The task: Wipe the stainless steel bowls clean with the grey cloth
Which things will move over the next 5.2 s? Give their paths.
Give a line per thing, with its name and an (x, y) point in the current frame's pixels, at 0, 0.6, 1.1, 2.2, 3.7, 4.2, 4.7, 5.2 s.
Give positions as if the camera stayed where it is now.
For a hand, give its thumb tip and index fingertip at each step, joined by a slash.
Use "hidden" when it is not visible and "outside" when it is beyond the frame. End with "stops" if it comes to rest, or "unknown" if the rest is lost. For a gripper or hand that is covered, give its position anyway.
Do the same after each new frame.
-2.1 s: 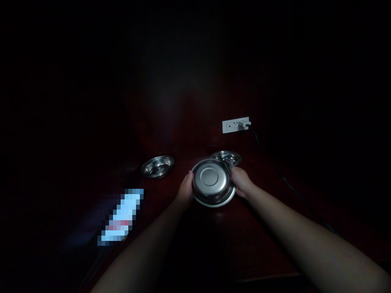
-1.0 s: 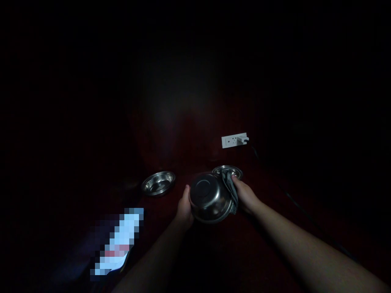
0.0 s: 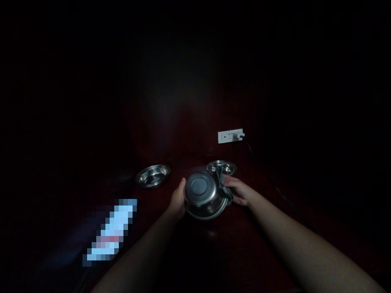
stainless steel bowl: (205, 195) (206, 195) (205, 193) (205, 186) (208, 180) (206, 181) (206, 185) (205, 186)
left hand: (186, 179)/(194, 183) (188, 179)/(194, 183) (184, 179)/(191, 180) (187, 180)/(194, 178) (194, 186)/(197, 178) (191, 183)/(195, 179) stops
right hand: (222, 185)/(217, 178) (218, 177)/(217, 178) (218, 173)/(213, 179) (223, 170)/(221, 183) (228, 169)/(221, 175) (226, 169)/(220, 175) unknown

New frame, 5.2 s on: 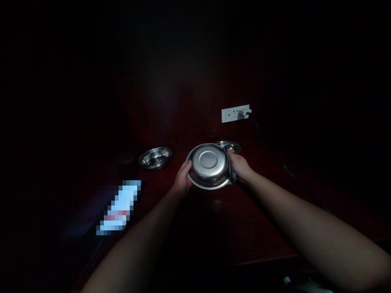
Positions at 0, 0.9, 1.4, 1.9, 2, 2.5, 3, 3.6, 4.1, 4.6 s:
stainless steel bowl: (208, 165) (209, 167) (209, 169) (210, 174) (212, 177) (213, 187) (211, 167) (210, 164) (211, 169) (215, 181)
left hand: (192, 161)/(197, 158) (193, 162)/(197, 159) (192, 162)/(197, 160) (193, 162)/(200, 164) (194, 164)/(202, 166) (198, 167)/(206, 168) (188, 161)/(199, 164) (193, 163)/(204, 165) (193, 163)/(203, 164) (197, 167)/(205, 168)

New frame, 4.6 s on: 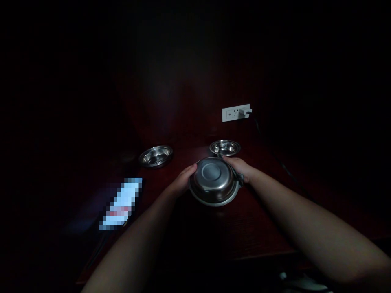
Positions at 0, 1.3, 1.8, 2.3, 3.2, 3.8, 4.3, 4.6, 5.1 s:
stainless steel bowl: (214, 180) (211, 162) (212, 168) (211, 176) (211, 163) (209, 162) (209, 164) (209, 165) (211, 177)
grey cloth: hidden (232, 164) (233, 169) (234, 173) (231, 168) (230, 165) (230, 167) (231, 170) (233, 174)
left hand: (197, 165)/(205, 167) (196, 165)/(202, 164) (194, 163)/(202, 163) (193, 162)/(204, 164) (192, 161)/(199, 160) (193, 161)/(201, 161) (192, 162)/(202, 162) (192, 162)/(202, 162) (194, 163)/(204, 165)

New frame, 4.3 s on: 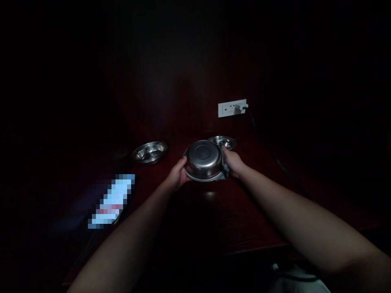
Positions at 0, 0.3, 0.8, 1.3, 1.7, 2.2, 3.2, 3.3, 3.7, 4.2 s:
stainless steel bowl: (204, 160) (204, 161) (205, 174) (209, 178) (208, 175) (209, 161) (208, 156) (207, 157) (206, 161) (206, 162)
grey cloth: (225, 164) (226, 166) (228, 170) (231, 169) (229, 167) (230, 161) (228, 161) (228, 161) stops

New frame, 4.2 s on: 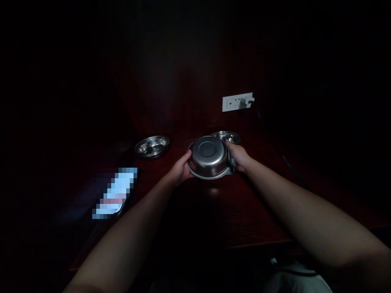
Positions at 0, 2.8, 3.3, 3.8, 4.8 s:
stainless steel bowl: (208, 156) (210, 166) (210, 168) (210, 172) (204, 156)
left hand: (190, 153)/(203, 156) (191, 152)/(204, 151) (192, 152)/(204, 153) (191, 153)/(206, 158) (185, 150)/(194, 147)
right hand: (225, 141)/(221, 146) (222, 145)/(219, 151) (220, 145)/(219, 151) (218, 148)/(215, 153) (221, 146)/(219, 148)

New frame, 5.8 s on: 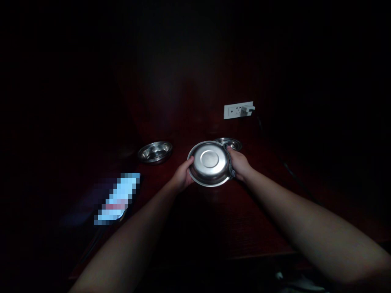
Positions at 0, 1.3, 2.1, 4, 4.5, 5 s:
stainless steel bowl: (210, 163) (209, 167) (211, 173) (210, 162) (210, 164) (211, 169)

